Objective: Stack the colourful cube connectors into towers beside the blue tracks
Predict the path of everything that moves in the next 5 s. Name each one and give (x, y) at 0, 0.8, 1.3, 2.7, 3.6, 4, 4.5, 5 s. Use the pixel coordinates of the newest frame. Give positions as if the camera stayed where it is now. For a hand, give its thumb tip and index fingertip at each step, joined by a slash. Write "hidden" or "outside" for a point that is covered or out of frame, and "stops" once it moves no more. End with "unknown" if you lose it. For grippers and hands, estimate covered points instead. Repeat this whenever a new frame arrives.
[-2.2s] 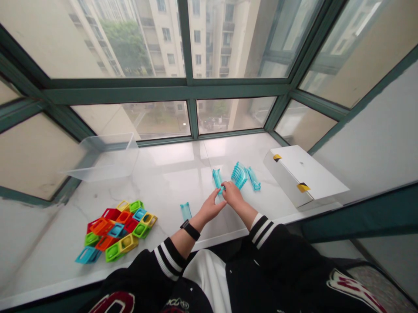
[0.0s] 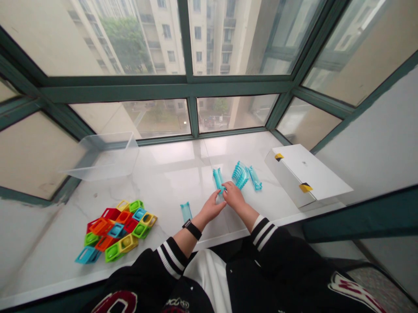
translucent blue straight track: (187, 213) (187, 213) (192, 213) (219, 180) stops
cluster of colourful cube connectors: (117, 231) (117, 231) (117, 231) (117, 231) (117, 231) (117, 231) (123, 230) (130, 227)
green cube connector: (141, 230) (141, 230) (141, 230) (141, 230) (141, 230) (141, 230) (142, 230) (149, 228)
blue cube connector: (139, 214) (139, 214) (139, 214) (139, 214) (139, 214) (139, 214) (141, 215) (148, 213)
red cube connector: (131, 224) (131, 224) (131, 224) (131, 224) (131, 224) (131, 224) (132, 225) (139, 222)
left hand: (227, 203)/(221, 190) (180, 216)/(181, 210) (192, 230)/(193, 224) (221, 199)/(221, 187) (221, 200)/(218, 187) (173, 204)/(172, 194) (111, 227)/(91, 219) (113, 225)/(109, 216)
right hand: (226, 191)/(221, 185) (215, 216)/(206, 212) (202, 225)/(195, 223) (226, 188)/(220, 181) (228, 194)/(226, 183) (233, 213)/(229, 204) stops

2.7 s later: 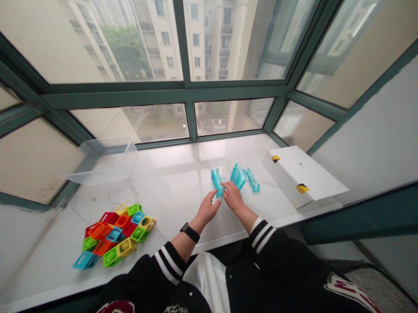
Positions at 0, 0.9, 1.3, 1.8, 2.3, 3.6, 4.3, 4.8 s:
cluster of colourful cube connectors: (115, 236) (115, 236) (115, 236) (120, 235) (126, 233) (149, 227) (173, 230) (165, 235)
orange cube connector: (100, 231) (100, 231) (100, 231) (102, 232) (108, 229) (159, 214) (187, 213) (187, 214)
yellow cube connector: (148, 223) (148, 223) (148, 223) (149, 223) (156, 221) (181, 217) (207, 222) (207, 222)
green cube connector: (139, 235) (139, 235) (139, 235) (140, 234) (146, 232) (170, 228) (195, 235) (193, 239)
blue cube connector: (138, 218) (138, 218) (138, 218) (139, 219) (145, 217) (170, 213) (196, 217) (195, 219)
red cube connector: (129, 229) (129, 229) (129, 229) (131, 229) (137, 226) (164, 222) (190, 225) (190, 225)
left hand: (219, 201)/(219, 189) (219, 202)/(216, 189) (171, 207)/(170, 197) (110, 231)/(90, 223) (112, 229)/(107, 220) (147, 215)/(149, 208) (182, 218)/(180, 206) (193, 224)/(185, 208)
right hand: (224, 190)/(218, 183) (226, 196)/(224, 185) (231, 215)/(227, 206) (231, 214)/(227, 206) (231, 214)/(227, 206) (230, 214)/(226, 207) (230, 214)/(226, 210) (195, 221)/(187, 207)

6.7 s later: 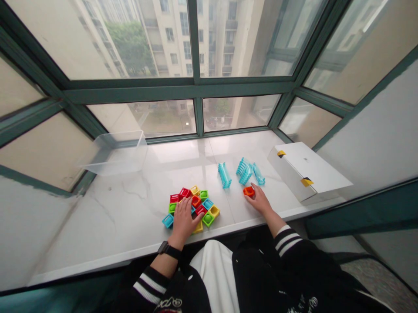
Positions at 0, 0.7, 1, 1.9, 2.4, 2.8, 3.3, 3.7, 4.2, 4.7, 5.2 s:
yellow cube connector: (214, 211) (209, 211) (209, 211) (225, 210) (231, 201) (232, 196) stops
green cube connector: (208, 219) (208, 219) (208, 219) (208, 219) (208, 219) (208, 219) (208, 219) (208, 219) (208, 219) (214, 214) (227, 197)
left hand: (201, 212)/(193, 199) (199, 213)/(198, 200) (202, 214)/(206, 204) (202, 213)/(205, 203) (202, 214)/(205, 203) (202, 214)/(205, 203) (202, 214)/(205, 203) (202, 214)/(205, 203) (198, 213)/(203, 204) stops
right hand: (247, 194)/(250, 184) (214, 218)/(207, 215) (215, 215)/(210, 217) (227, 204)/(225, 202) (234, 205)/(229, 196) (233, 201)/(230, 189) (230, 198)/(229, 190) (230, 198)/(229, 190) (219, 212)/(213, 209) (216, 220)/(218, 215) (226, 200)/(227, 191)

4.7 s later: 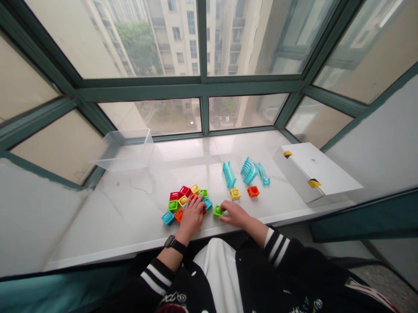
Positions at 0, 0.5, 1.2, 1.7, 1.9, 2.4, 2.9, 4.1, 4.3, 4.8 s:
green cube connector: (218, 211) (231, 195) (219, 202) (242, 205) (242, 207) stops
blue cube connector: (208, 204) (208, 204) (208, 204) (208, 204) (208, 204) (208, 204) (208, 204) (208, 209) (215, 206) (215, 200)
left hand: (201, 211)/(206, 207) (203, 209)/(206, 204) (216, 211)/(214, 199) (206, 209)/(205, 200) stops
right hand: (220, 218)/(221, 213) (230, 199)/(231, 190) (218, 209)/(219, 195) (242, 211)/(240, 200) (244, 214)/(240, 202) (239, 214)/(236, 204) (238, 205)/(235, 199) (214, 211)/(210, 205) (219, 209)/(215, 203) (217, 205)/(217, 196)

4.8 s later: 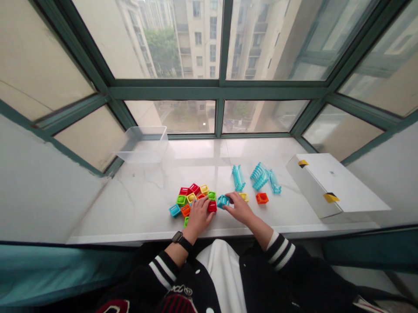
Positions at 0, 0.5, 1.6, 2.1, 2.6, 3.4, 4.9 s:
blue cube connector: (223, 201) (219, 202) (239, 207) (278, 202) (278, 198) stops
left hand: (213, 212)/(213, 202) (220, 208)/(215, 195) (238, 215)/(237, 204) (242, 222)/(247, 214) (221, 218)/(223, 212) (209, 214)/(211, 210) (197, 209)/(198, 206)
right hand: (224, 207)/(225, 198) (222, 207)/(221, 198) (237, 215)/(238, 198) (273, 207)/(278, 196) (275, 202)/(279, 193) (282, 186)/(277, 193) (276, 199)/(279, 193)

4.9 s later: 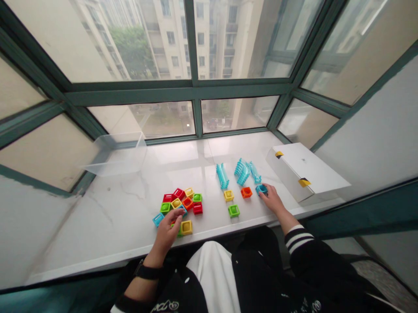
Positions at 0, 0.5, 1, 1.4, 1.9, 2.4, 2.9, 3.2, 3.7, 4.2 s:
red cube connector: (198, 208) (198, 208) (198, 209) (201, 214) (199, 209) (196, 208) (198, 209) (200, 209) (235, 196) (255, 206)
left hand: (182, 216)/(184, 212) (179, 217)/(180, 211) (189, 233)/(189, 221) (188, 223)/(188, 211) (193, 217)/(193, 206) (199, 216)/(193, 208) (200, 216)/(194, 204) (200, 217)/(195, 206) (191, 215)/(191, 207) (190, 215)/(191, 208)
right hand: (259, 191)/(262, 185) (231, 203)/(227, 198) (203, 213)/(199, 210) (206, 215)/(203, 216) (205, 211)/(206, 210) (200, 220)/(201, 206) (201, 216)/(199, 205) (200, 219)/(198, 201) (234, 203)/(234, 189) (253, 210)/(252, 199)

